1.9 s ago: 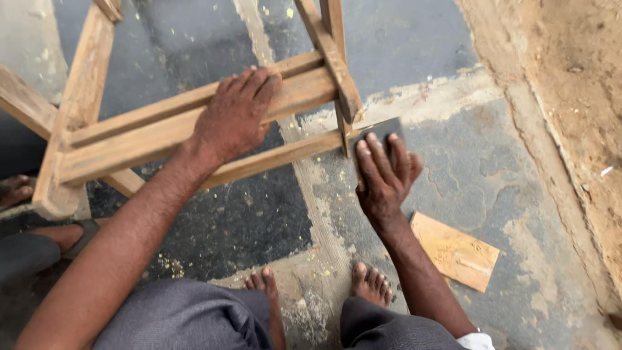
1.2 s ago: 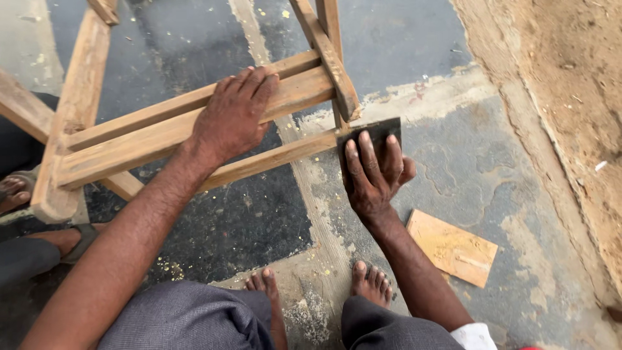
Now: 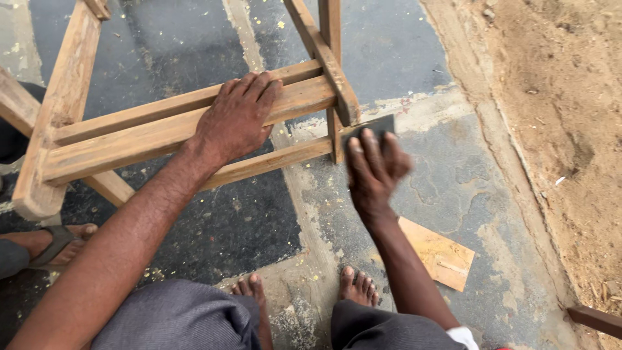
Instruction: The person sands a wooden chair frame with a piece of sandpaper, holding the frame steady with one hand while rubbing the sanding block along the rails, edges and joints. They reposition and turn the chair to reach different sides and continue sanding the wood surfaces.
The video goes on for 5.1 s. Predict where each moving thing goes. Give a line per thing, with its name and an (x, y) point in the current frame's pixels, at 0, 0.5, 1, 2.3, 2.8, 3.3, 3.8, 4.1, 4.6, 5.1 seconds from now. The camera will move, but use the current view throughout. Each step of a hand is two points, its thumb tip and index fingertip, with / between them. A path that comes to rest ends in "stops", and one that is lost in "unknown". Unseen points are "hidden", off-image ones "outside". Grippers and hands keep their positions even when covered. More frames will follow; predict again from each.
flat dark metal scraper blade: (369, 139) (369, 154) (377, 117) (351, 177) (352, 172) (373, 143) (378, 185) (397, 185) (389, 175) (355, 178)
left hand: (269, 126)/(276, 82) (264, 134)/(269, 86) (248, 144)/(257, 99) (262, 161)/(271, 119) (267, 158)/(272, 119) (264, 159)/(271, 120) (263, 159)/(271, 121) (274, 141)/(274, 113) (260, 137)/(267, 108) (265, 147)/(264, 114)
right hand: (348, 153)/(355, 143) (347, 161)/(352, 152) (376, 124)/(363, 111) (329, 189)/(338, 173) (333, 191)/(341, 177) (373, 153)/(364, 145) (374, 191)/(372, 175) (396, 190)/(393, 175) (391, 184)/(396, 168) (348, 180)/(351, 168)

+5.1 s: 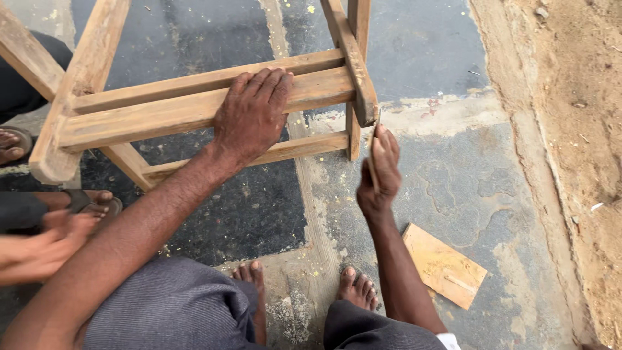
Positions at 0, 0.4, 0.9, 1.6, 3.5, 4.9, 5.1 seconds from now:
flat dark metal scraper blade: (374, 156) (415, 139) (385, 145) (398, 132) (381, 101) (367, 117) (372, 147)
left hand: (283, 111)/(287, 74) (284, 109)/(286, 74) (285, 111)/(286, 73) (287, 105)/(290, 73) (191, 77)/(188, 77) (201, 102)/(186, 85) (207, 101)/(191, 85)
right hand: (366, 158)/(372, 143) (406, 145)/(411, 128) (368, 153)/(378, 135) (395, 152)/(387, 125) (389, 129)/(390, 129) (361, 138)/(373, 138) (383, 136)/(371, 144)

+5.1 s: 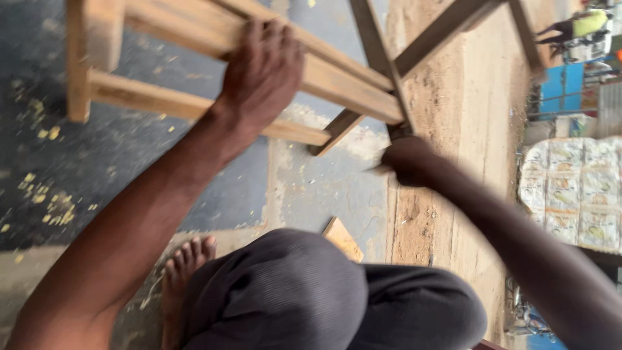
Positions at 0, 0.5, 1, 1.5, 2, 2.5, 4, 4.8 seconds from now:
flat dark metal scraper blade: (387, 162) (411, 150) (414, 134) (389, 147) (413, 142) (390, 133) (395, 130) (387, 130)
left hand: (288, 66)/(279, 42) (292, 48)/(277, 41) (284, 46)/(271, 48) (287, 48)/(272, 45) (287, 52)/(278, 51) (288, 49)/(274, 42) (279, 45)/(269, 47) (284, 45)/(271, 47)
right hand: (402, 159)/(384, 160) (430, 149)/(404, 142) (440, 136)/(412, 134) (415, 138)/(390, 146) (437, 132)/(411, 140) (411, 133)/(411, 130) (406, 131)/(409, 126) (400, 133)/(393, 136)

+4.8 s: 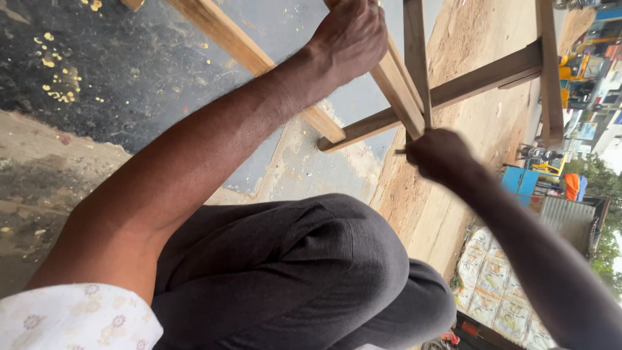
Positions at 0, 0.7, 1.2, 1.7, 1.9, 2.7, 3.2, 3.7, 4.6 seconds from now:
flat dark metal scraper blade: (406, 152) (391, 152) (427, 156) (400, 168) (391, 172) (363, 186) (396, 215) (392, 203) (372, 217)
left hand: (351, 36)/(341, 31) (352, 36)/(341, 29) (352, 42)/(352, 28) (369, 50)/(370, 32) (364, 49)/(368, 32) (341, 63)/(353, 50) (342, 63)/(353, 49) (341, 64)/(352, 49) (323, 59)/(342, 50)
right hand: (418, 158)/(409, 159) (404, 156)/(410, 154) (436, 167)/(426, 162) (380, 153)/(384, 157) (376, 172)/(378, 174) (369, 189)/(367, 185) (403, 212)/(397, 209) (400, 202)/(396, 199) (365, 224)/(376, 218)

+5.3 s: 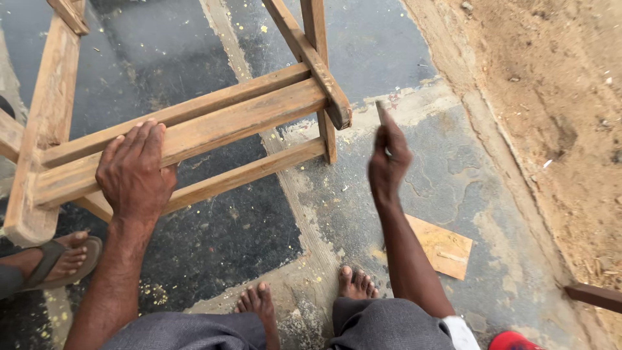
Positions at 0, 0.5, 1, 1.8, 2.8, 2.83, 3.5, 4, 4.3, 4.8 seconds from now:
flat dark metal scraper blade: (386, 124) (355, 151) (362, 142) (372, 146) (342, 114) (341, 115) (358, 143) (361, 122) (356, 125) (358, 146)
right hand: (378, 127)/(377, 112) (355, 156)/(357, 135) (355, 156)/(355, 142) (360, 157)/(354, 140) (389, 112)/(349, 120) (388, 115)/(349, 124) (372, 150)/(341, 139) (369, 140)/(343, 128) (359, 147)/(341, 129) (363, 153)/(342, 138)

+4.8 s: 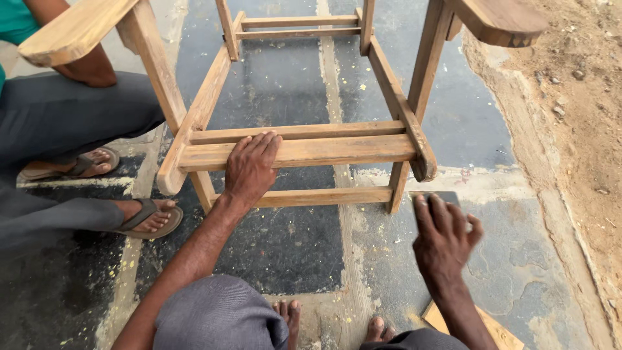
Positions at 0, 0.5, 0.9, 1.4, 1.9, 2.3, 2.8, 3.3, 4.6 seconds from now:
flat dark metal scraper blade: (435, 204) (445, 203) (449, 180) (446, 220) (408, 215) (431, 221) (441, 213) (410, 219) (398, 218)
right hand: (437, 213)/(421, 192) (454, 207)/(432, 194) (445, 182)/(440, 168) (444, 224)/(432, 212) (425, 209)/(415, 200) (442, 213)/(440, 206) (447, 203)/(447, 191) (419, 211)/(414, 198) (407, 210)/(403, 199)

